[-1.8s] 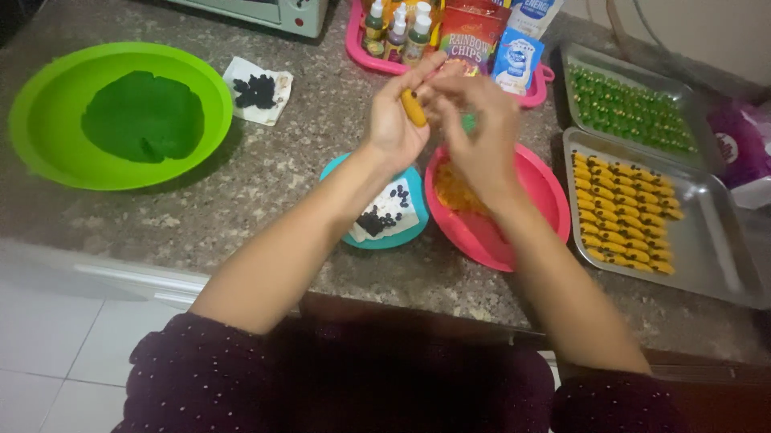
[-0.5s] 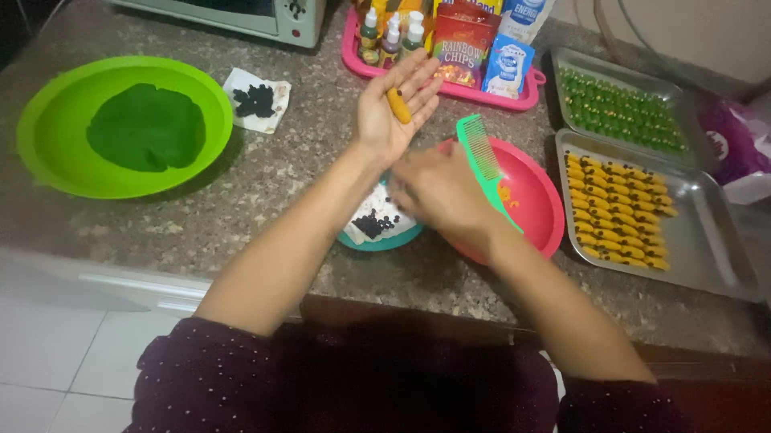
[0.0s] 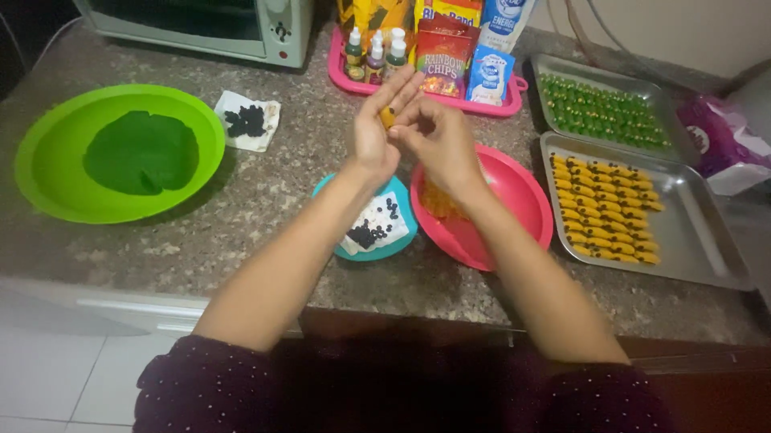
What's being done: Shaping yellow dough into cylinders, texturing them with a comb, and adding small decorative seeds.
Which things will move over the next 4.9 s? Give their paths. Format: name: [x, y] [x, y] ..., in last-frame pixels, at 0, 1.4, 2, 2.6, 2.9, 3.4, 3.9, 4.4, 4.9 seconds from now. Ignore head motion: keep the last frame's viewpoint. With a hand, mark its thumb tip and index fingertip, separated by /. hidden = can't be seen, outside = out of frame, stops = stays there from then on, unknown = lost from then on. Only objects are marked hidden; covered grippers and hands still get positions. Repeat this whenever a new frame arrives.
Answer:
yellow dough cylinder: [387, 117] [438, 120] [668, 214] [668, 213] [657, 215] stops
left hand: [390, 87]/[409, 66] [376, 85]/[414, 64] [400, 89]/[430, 70] [414, 90]/[442, 77] [417, 92]/[446, 77] [392, 90]/[435, 79] [383, 89]/[424, 74] [388, 90]/[429, 77] [394, 88]/[436, 85]
right hand: [390, 132]/[394, 130] [438, 129]/[443, 129] [675, 219]/[679, 221] [692, 217]/[675, 212] [670, 205]/[662, 206] [665, 193]/[668, 198] [464, 194]/[490, 166] [468, 175]/[475, 144] [459, 185]/[470, 148]

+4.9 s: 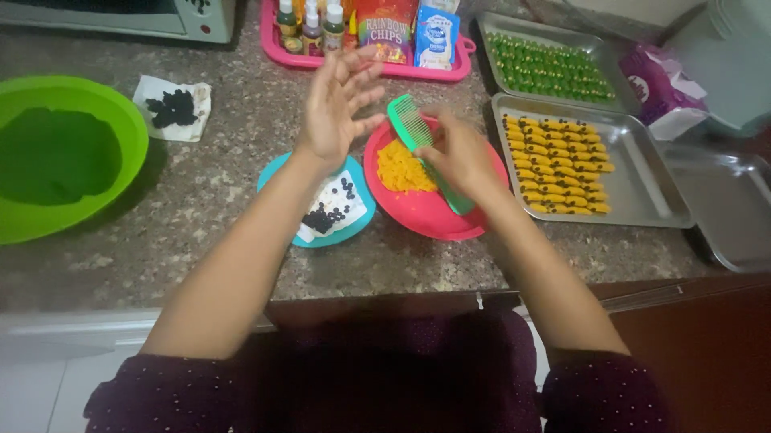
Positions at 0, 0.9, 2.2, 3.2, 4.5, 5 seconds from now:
green plastic comb: [424, 149] [515, 174] stops
yellow dough cylinder: hidden hidden hidden [397, 132] [418, 121] [420, 116]
left hand: [328, 56]/[375, 50] [344, 65]/[387, 68] [351, 68]/[386, 71] [376, 87]/[419, 88] [414, 119]/[406, 92] [416, 113]/[414, 103]
right hand: [414, 155]/[420, 115] [400, 171]/[405, 171] [407, 175]/[397, 164] [397, 142]/[406, 130] [415, 130]/[418, 105] [415, 121]/[420, 92]

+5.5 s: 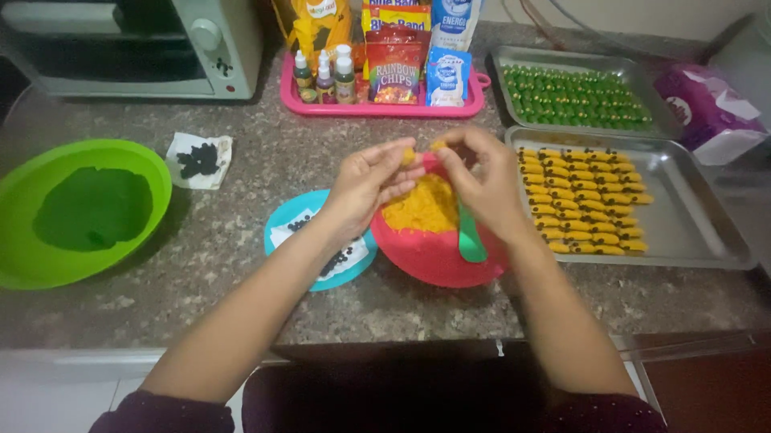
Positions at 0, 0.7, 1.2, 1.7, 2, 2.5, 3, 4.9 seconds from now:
left hand: [403, 149]/[415, 142] [407, 156]/[416, 153] [412, 163]/[416, 156] [412, 162]/[415, 152] [415, 163]/[415, 149] [388, 142]/[402, 140] [405, 159]/[418, 160] [355, 119]/[434, 106]
right hand: [437, 150]/[436, 145] [405, 165]/[413, 160] [416, 168]/[416, 133] [412, 173]/[416, 148] [412, 173]/[420, 163] [423, 167]/[432, 154] [411, 176]/[415, 147] [411, 168]/[405, 88]

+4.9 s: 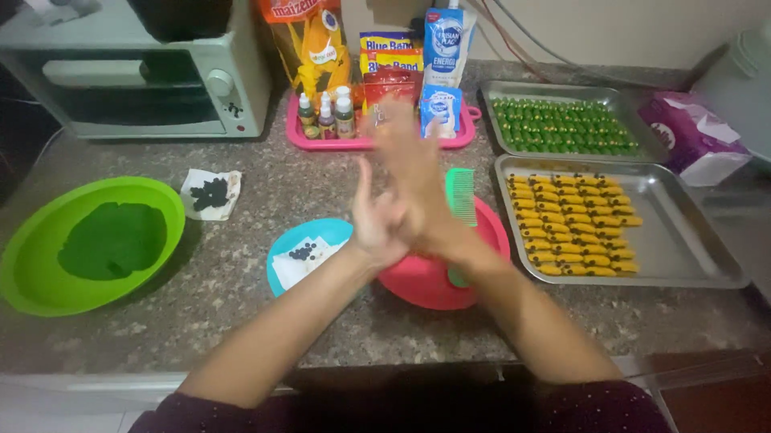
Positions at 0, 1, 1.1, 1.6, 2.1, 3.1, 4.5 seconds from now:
green plastic comb: [460, 210] [460, 210] [460, 210] [460, 210] [460, 210] [460, 210] [409, 180]
yellow dough cylinder: hidden hidden hidden [399, 220] [406, 215] [462, 163] [408, 166]
left hand: [349, 157]/[420, 143] [362, 166]/[424, 162] [363, 168]/[420, 171] [354, 162]/[416, 157] [394, 168]/[418, 168] [396, 169]/[389, 154] [393, 177]/[395, 160]
right hand: [398, 200]/[392, 129] [381, 204]/[359, 127] [384, 197]/[370, 118] [450, 166]/[414, 96] [417, 167]/[407, 118] [456, 164]/[467, 163] [409, 172]/[405, 154]

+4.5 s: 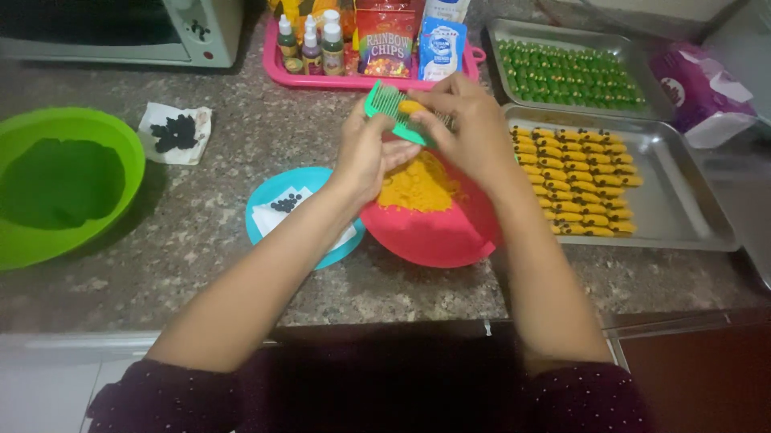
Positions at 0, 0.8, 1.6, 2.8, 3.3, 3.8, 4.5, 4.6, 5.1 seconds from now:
green plastic comb: [416, 123] [463, 156] [450, 164] [457, 190] stops
yellow dough cylinder: [411, 108] hidden hidden [382, 124] [379, 132] [268, 107] [301, 129] [298, 130] [309, 133]
left hand: [392, 122]/[394, 101] [398, 118]/[400, 107] [436, 145]/[443, 135] [367, 87]/[395, 72] [371, 89]/[410, 77] [263, 72]/[291, 53] [298, 94]/[330, 71] [298, 95]/[329, 72] [308, 95]/[339, 78]
right hand: [413, 115]/[408, 94] [401, 129]/[398, 60] [464, 82]/[450, 38] [387, 132]/[392, 129] [398, 134]/[397, 102] [371, 170]/[368, 164] [325, 213]/[332, 210] [319, 207]/[333, 208] [312, 128]/[306, 126]

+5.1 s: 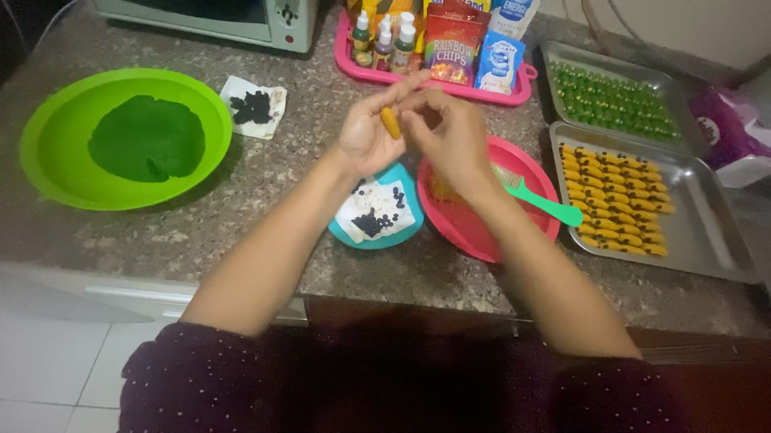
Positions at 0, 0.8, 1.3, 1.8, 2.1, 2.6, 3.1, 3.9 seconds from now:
yellow dough cylinder: [390, 121] [377, 114] [374, 117] [377, 119] [378, 120] [383, 122] [399, 126] [406, 127]
left hand: [398, 87]/[428, 75] [387, 81]/[414, 65] [377, 82]/[409, 70] [379, 83]/[412, 68] [386, 85]/[413, 70] [392, 85]/[418, 68] [405, 92]/[424, 72] [417, 101]/[438, 74]
right hand: [406, 117]/[400, 114] [416, 121]/[411, 124] [397, 194]/[405, 192] [401, 189]/[402, 192] [400, 190]/[402, 193] [393, 186]/[404, 189] [409, 133]/[412, 137] [403, 139]/[423, 132]

